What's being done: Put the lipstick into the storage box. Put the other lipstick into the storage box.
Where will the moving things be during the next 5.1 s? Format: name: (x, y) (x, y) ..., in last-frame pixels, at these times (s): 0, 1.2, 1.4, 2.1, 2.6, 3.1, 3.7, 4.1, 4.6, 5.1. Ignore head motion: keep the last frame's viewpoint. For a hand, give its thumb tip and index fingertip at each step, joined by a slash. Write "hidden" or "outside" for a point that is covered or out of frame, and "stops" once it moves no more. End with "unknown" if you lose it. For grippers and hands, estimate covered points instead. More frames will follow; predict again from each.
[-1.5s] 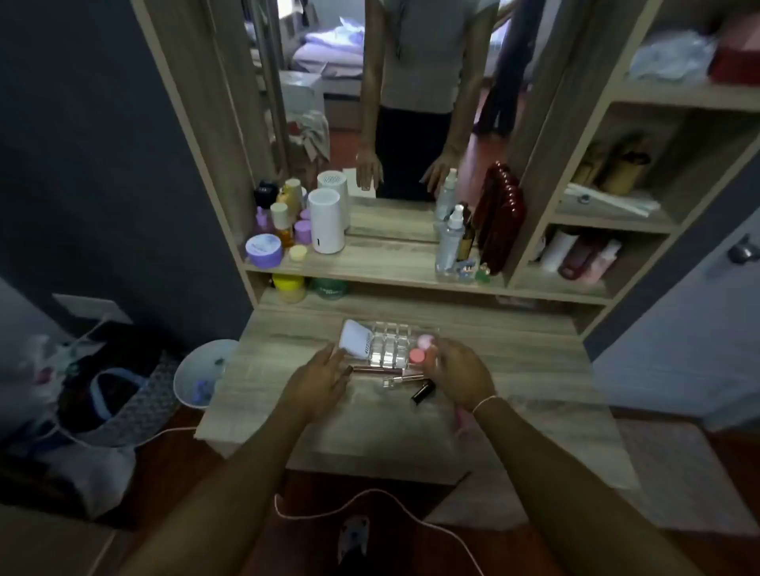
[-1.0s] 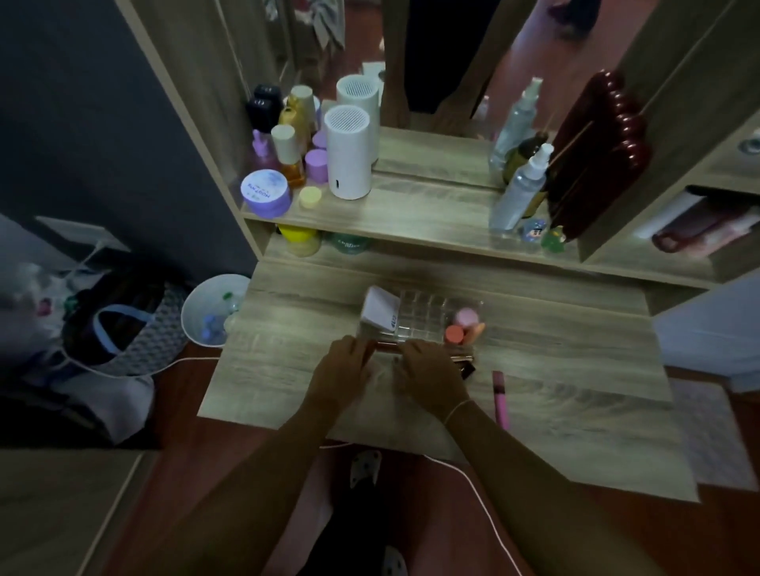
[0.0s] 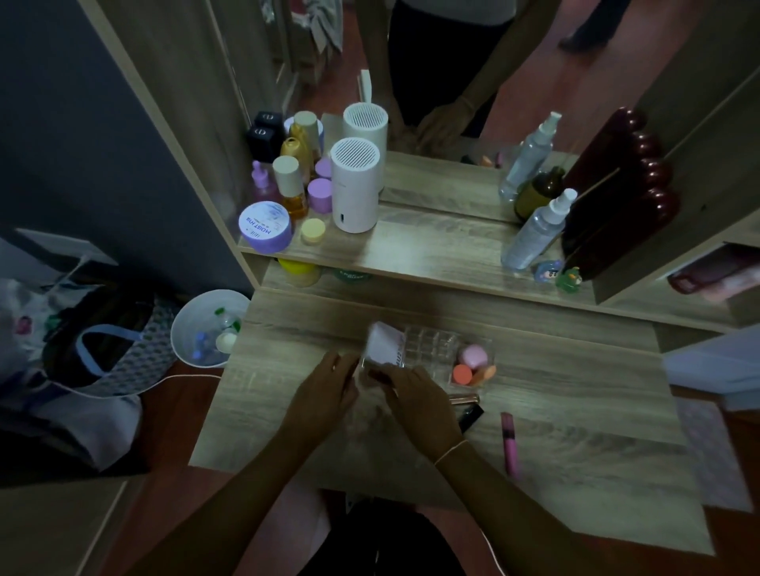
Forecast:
brown lipstick tube: (379, 374) (435, 331) stops
slim gold lipstick tube: (461, 400) (461, 400) (461, 400) (461, 400) (461, 400) (461, 400) (461, 400) (470, 399) (458, 392) (452, 355)
pink lipstick tube: (509, 444) (509, 444) (509, 444) (509, 444) (509, 444) (509, 444) (509, 444) (508, 424) (517, 414) (527, 352)
left hand: (357, 380)/(357, 356) (418, 324)/(424, 304) (416, 329)/(423, 311) (420, 333)/(421, 315) (419, 333)/(417, 309) (448, 366)/(454, 343) (452, 425)/(459, 401) (445, 424)/(459, 398) (441, 407)/(461, 374) (444, 374)/(457, 334)
right hand: (385, 385)/(376, 370) (436, 340)/(436, 331) (438, 343)/(440, 335) (434, 336)/(433, 324) (435, 338)/(436, 322) (504, 353)/(509, 338) (511, 417)/(519, 397) (498, 429)/(504, 403) (509, 417)/(512, 405) (514, 346)/(519, 335)

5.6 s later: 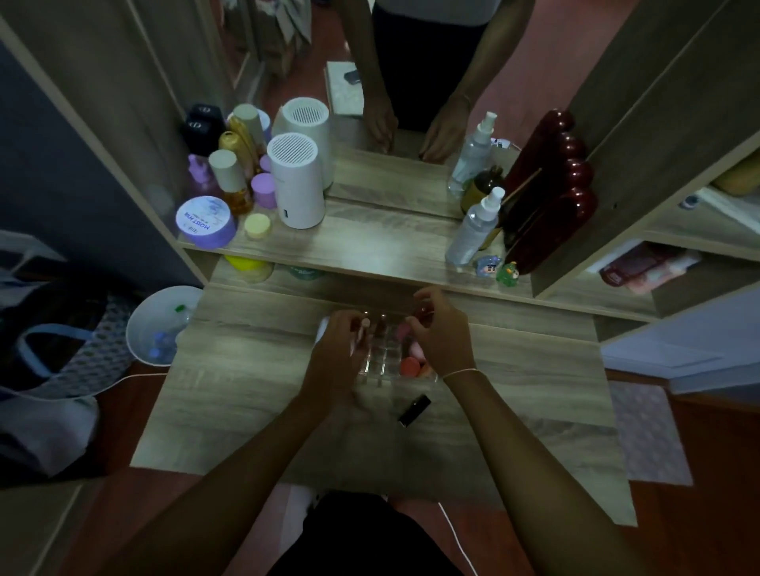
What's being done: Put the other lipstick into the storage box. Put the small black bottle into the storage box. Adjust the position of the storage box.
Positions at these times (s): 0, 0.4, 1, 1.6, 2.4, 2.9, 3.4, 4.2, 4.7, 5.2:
pink lipstick tube: (417, 321) (404, 325) (397, 329) stops
small black bottle: (414, 410) (414, 410) (414, 410) (414, 410) (420, 419) (390, 350) (387, 341) (382, 344) stops
left hand: (368, 334)/(366, 321) (360, 340)/(360, 335) (357, 346)/(360, 338) (359, 347)/(353, 336) (365, 415)/(362, 381) (360, 416)/(361, 378) (360, 414)/(363, 372) (361, 414)/(362, 372) (324, 404)/(305, 368) (337, 399)/(312, 362)
right hand: (410, 320)/(415, 298) (400, 334)/(400, 319) (397, 334)/(396, 324) (412, 328)/(419, 321) (413, 425)/(417, 392) (380, 364)/(384, 347) (381, 355)/(378, 336) (387, 353)/(381, 337) (412, 418)/(429, 383) (401, 416)/(431, 381)

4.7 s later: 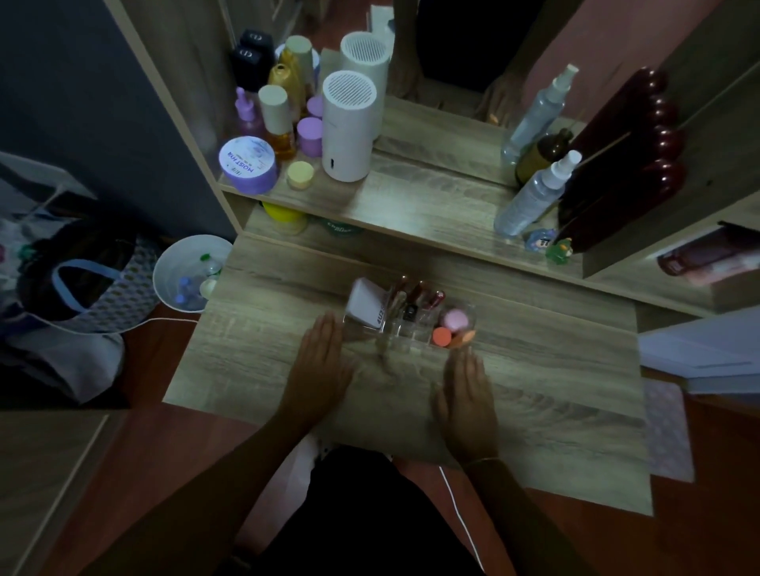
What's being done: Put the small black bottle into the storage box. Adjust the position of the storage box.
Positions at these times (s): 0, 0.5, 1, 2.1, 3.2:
clear acrylic storage box: (410, 317) (409, 317) (415, 313) (477, 316) (534, 331)
left hand: (353, 365)/(335, 327) (366, 360)/(342, 321) (367, 363)/(351, 319) (430, 363)/(421, 320) (490, 377)/(484, 333)
right hand: (439, 387)/(460, 355) (428, 384)/(461, 354) (436, 378)/(468, 347) (505, 376)/(536, 354) (568, 387)/(598, 366)

